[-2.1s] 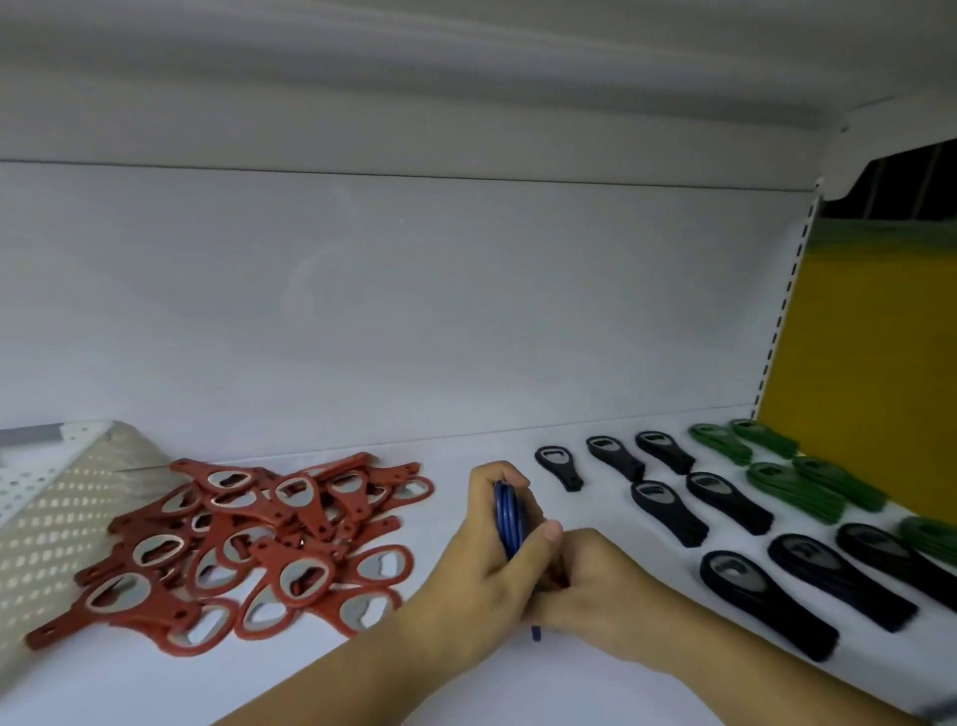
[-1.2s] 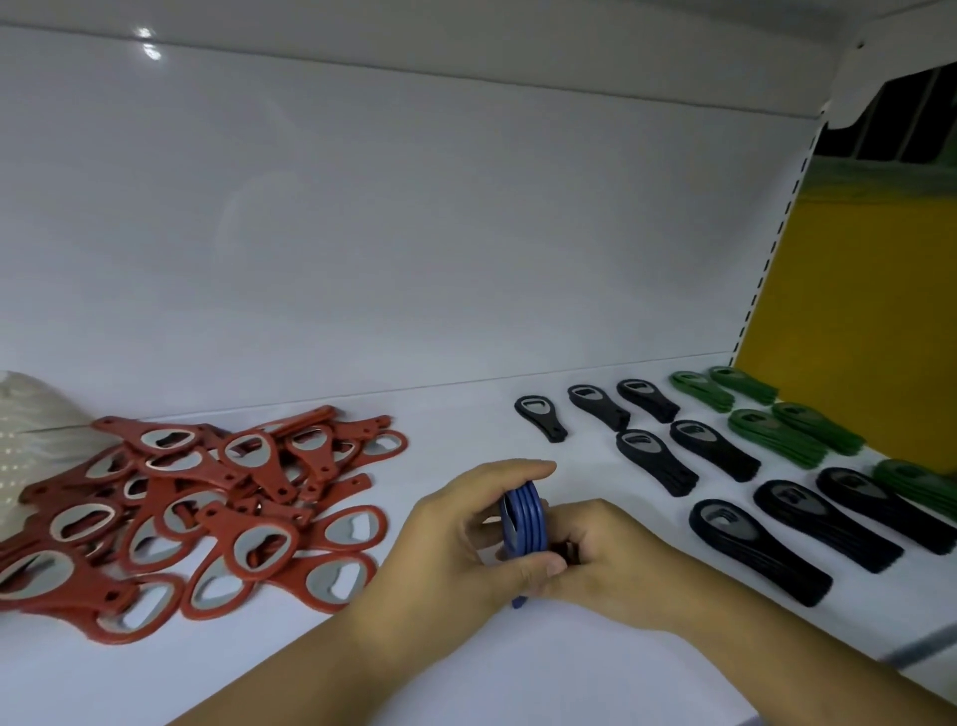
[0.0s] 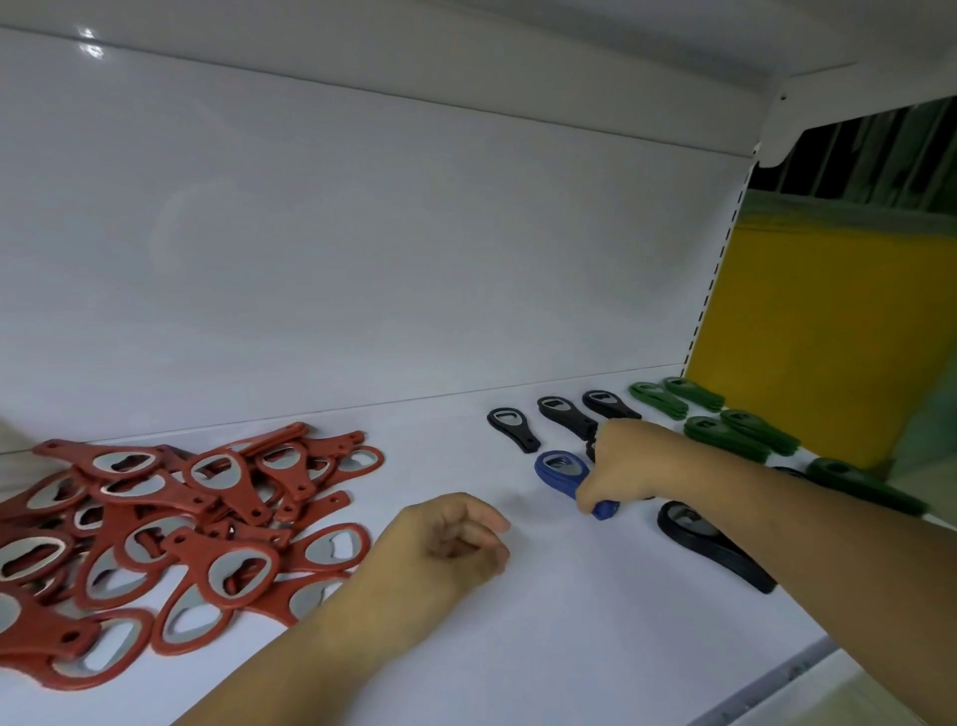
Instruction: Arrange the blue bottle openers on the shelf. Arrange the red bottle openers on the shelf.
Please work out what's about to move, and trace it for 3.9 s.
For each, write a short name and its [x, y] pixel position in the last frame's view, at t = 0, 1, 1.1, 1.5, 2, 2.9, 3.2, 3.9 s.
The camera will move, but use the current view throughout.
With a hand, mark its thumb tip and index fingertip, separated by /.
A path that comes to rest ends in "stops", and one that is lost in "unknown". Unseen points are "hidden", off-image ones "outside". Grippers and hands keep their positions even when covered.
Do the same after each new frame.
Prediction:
stack of red bottle openers: hidden hidden [337, 526] [287, 552] [93, 542] [121, 524] [202, 560] [133, 556]
left hand: [496, 554]/[509, 535] [219, 487]/[241, 481] [216, 490]/[234, 486] [262, 497]/[290, 452] [103, 477]/[131, 440] [80, 441]/[175, 427] [212, 464]/[289, 496] [166, 485]/[165, 480]
right hand: [588, 510]/[617, 487] [314, 569]/[338, 531] [326, 544]/[343, 512] [291, 500]/[288, 499] [242, 569]/[281, 544] [271, 556]/[289, 546] [280, 527]/[267, 533] [305, 625]/[324, 572]

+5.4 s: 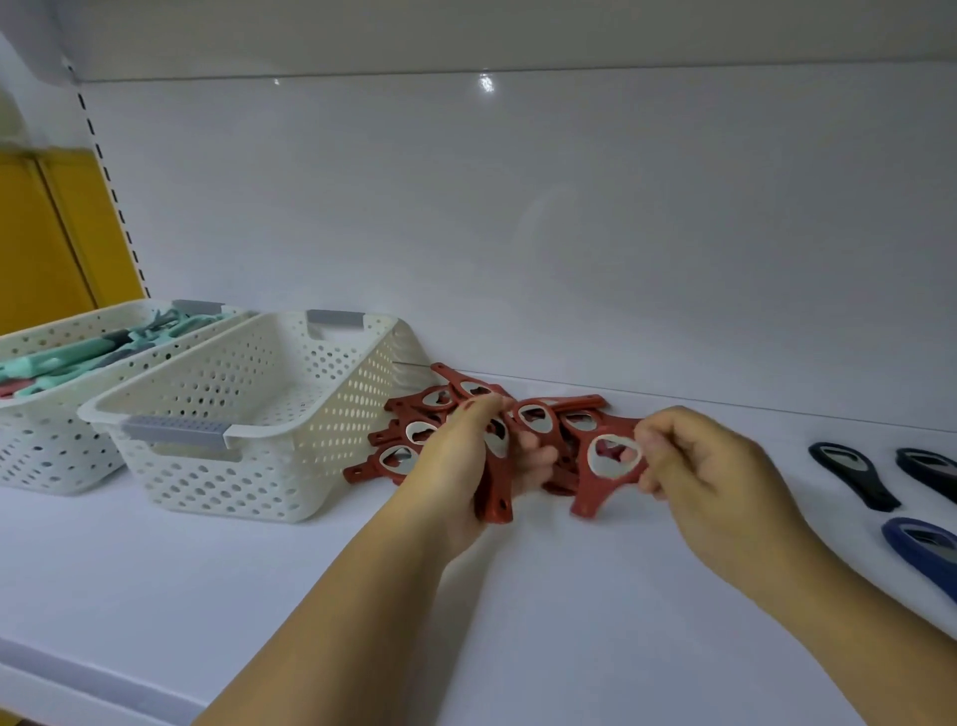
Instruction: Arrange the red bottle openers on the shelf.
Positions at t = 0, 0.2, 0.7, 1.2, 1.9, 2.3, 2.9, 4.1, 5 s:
stack of red bottle openers: [495, 467] [557, 520] [544, 485] [589, 489] [614, 497] [612, 498] [942, 683] outside hidden
left hand: [513, 397]/[531, 405] [587, 419]/[624, 468] [578, 437]/[582, 408] [630, 456]/[626, 435] [640, 515]/[649, 433] [644, 499]/[638, 431] [730, 683]/[706, 540] [570, 454]/[582, 466] [630, 505]/[635, 522]
right hand: [635, 428]/[630, 456] [625, 440]/[616, 466] [580, 481]/[597, 520] [561, 541]/[571, 543] [597, 565]/[608, 546] [604, 550]/[620, 561] outside [658, 449]/[655, 460] [604, 446]/[612, 467]

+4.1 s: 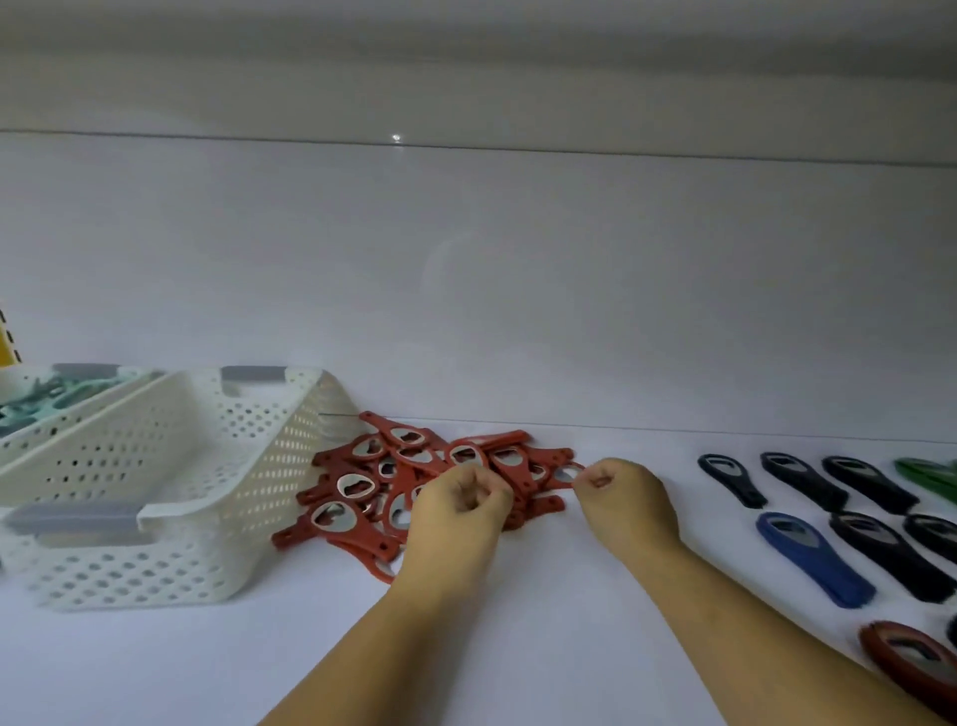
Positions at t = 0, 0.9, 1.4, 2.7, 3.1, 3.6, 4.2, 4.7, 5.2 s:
stack of red bottle openers: hidden [540, 498] [496, 437] [486, 474] [439, 466] [432, 467] [459, 485] [459, 483] [466, 478]
left hand: [500, 490]/[511, 501] [556, 531]/[562, 547] [512, 433]/[524, 425] [490, 448]/[499, 416] [454, 442]/[450, 404] [422, 405]/[445, 418] [465, 444]/[462, 418] [468, 439]/[457, 415] [476, 447]/[470, 419]
right hand: [576, 475]/[575, 486] [530, 478]/[538, 497] [528, 458]/[525, 470] [510, 465]/[502, 459] [499, 502]/[510, 509] [544, 428]/[543, 432] [498, 471]/[483, 466] [497, 504]/[507, 498] [494, 502]/[504, 497]

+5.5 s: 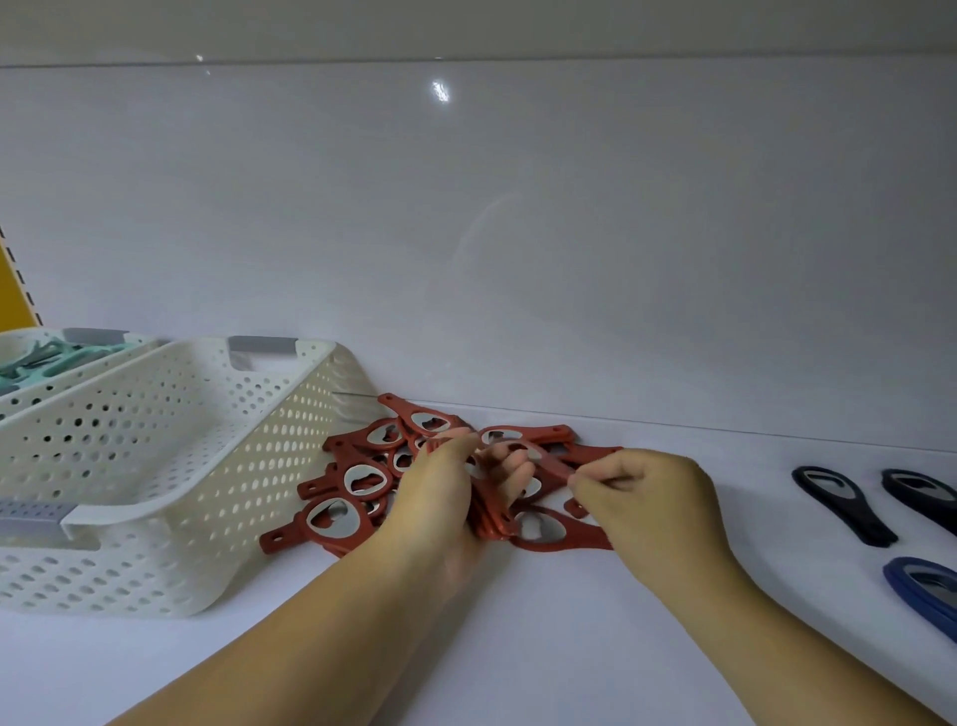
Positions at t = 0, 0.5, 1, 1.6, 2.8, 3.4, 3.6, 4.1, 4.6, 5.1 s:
stack of red bottle openers: [481, 494] [488, 487] [580, 507] [587, 515] [700, 459] [767, 481] [745, 457] [760, 489] stops
stack of red bottle openers: hidden hidden hidden hidden [560, 531] [560, 531] [560, 531] [553, 503] [499, 486] [504, 518]
left hand: [487, 433]/[500, 431] [512, 429]/[499, 384] [636, 536]/[627, 421] [635, 566]/[642, 452] [563, 474]/[553, 429] [545, 470]/[542, 447] [529, 455]/[534, 448] [495, 435]/[502, 421] [515, 443]/[544, 441] [529, 462]/[555, 475]
right hand: [579, 479]/[568, 484] [506, 520]/[509, 508] [557, 588]/[568, 580] [540, 604]/[562, 561] [705, 508]/[766, 515] [763, 512]/[820, 523] [710, 454]/[751, 484] [581, 523]/[604, 517] [555, 482]/[564, 509] [578, 522]/[597, 518]

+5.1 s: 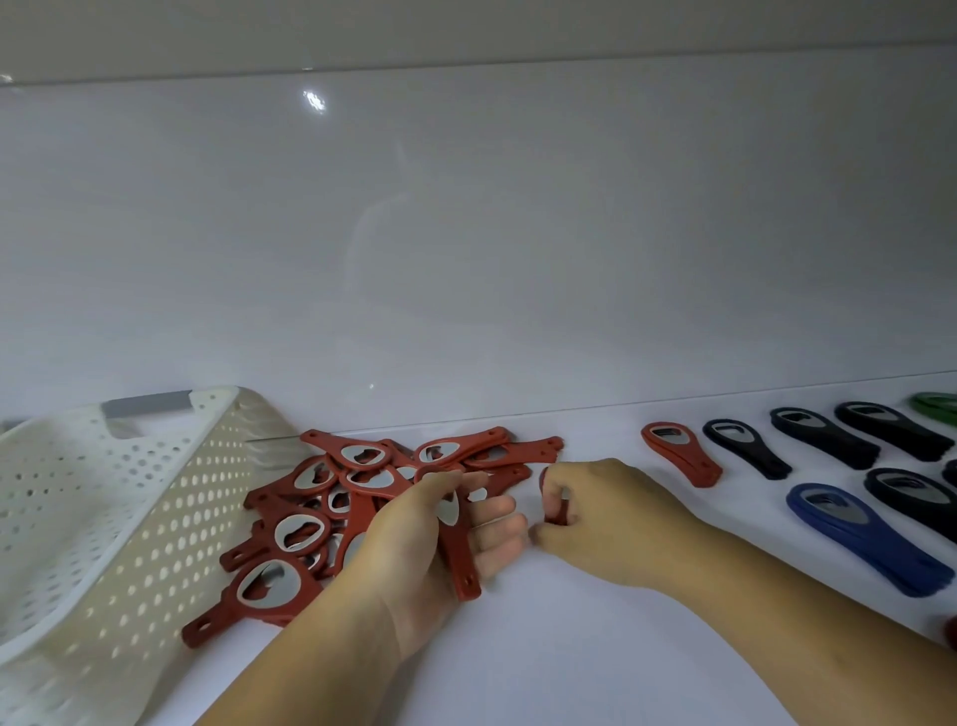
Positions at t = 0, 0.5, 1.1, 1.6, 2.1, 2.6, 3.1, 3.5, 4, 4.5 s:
stack of red bottle openers: [456, 539] [470, 531] [461, 535] [468, 534] [463, 522] [422, 512] [437, 515] [471, 525] [472, 526] [520, 507]
left hand: [471, 475]/[498, 482] [456, 436]/[526, 478] [473, 481]/[482, 456] [466, 459]/[496, 464] [493, 470]/[477, 443] [418, 432]/[442, 441] [415, 423]/[426, 424] [455, 423]/[465, 411] [480, 439]/[484, 447] [551, 521]/[544, 421]
right hand: [529, 522]/[546, 514] [521, 510]/[508, 504] [542, 488]/[540, 442] [576, 429]/[569, 453] [489, 519]/[484, 538] [509, 512]/[498, 461] [528, 471]/[566, 510] [481, 498]/[471, 502] [460, 590]/[541, 579] [503, 563]/[516, 555]

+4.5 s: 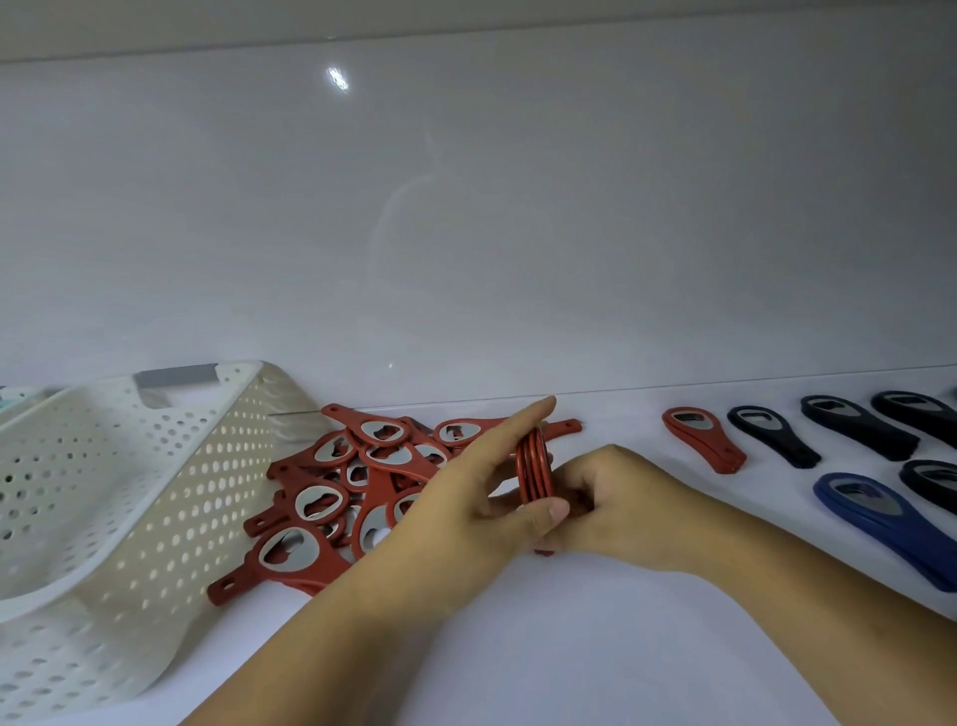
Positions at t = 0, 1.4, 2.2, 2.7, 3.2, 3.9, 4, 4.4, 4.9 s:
stack of red bottle openers: [534, 482] [666, 539] [794, 564] stops
red bottle opener: [281, 557] [281, 557] [281, 557] [281, 557] [272, 558] [231, 650] [245, 644] [238, 658] [220, 714]
red bottle opener: hidden hidden [371, 595] [371, 595] [371, 595] [363, 589] [364, 590] [333, 555] [259, 605]
left hand: [566, 499]/[561, 398] [608, 545]/[597, 446] [622, 560]/[597, 569] [299, 591]/[273, 646] [237, 595]/[285, 539] [212, 627]/[278, 555] [221, 613]/[275, 556] [199, 574]/[293, 564] [256, 673]/[311, 573]
right hand: [515, 538]/[529, 532] [689, 604]/[749, 613] [749, 466]/[869, 518] [335, 558]/[383, 548] [308, 577]/[331, 573] [340, 640]/[404, 575] [347, 632]/[394, 574] [341, 540]/[315, 558] [464, 471]/[458, 461]

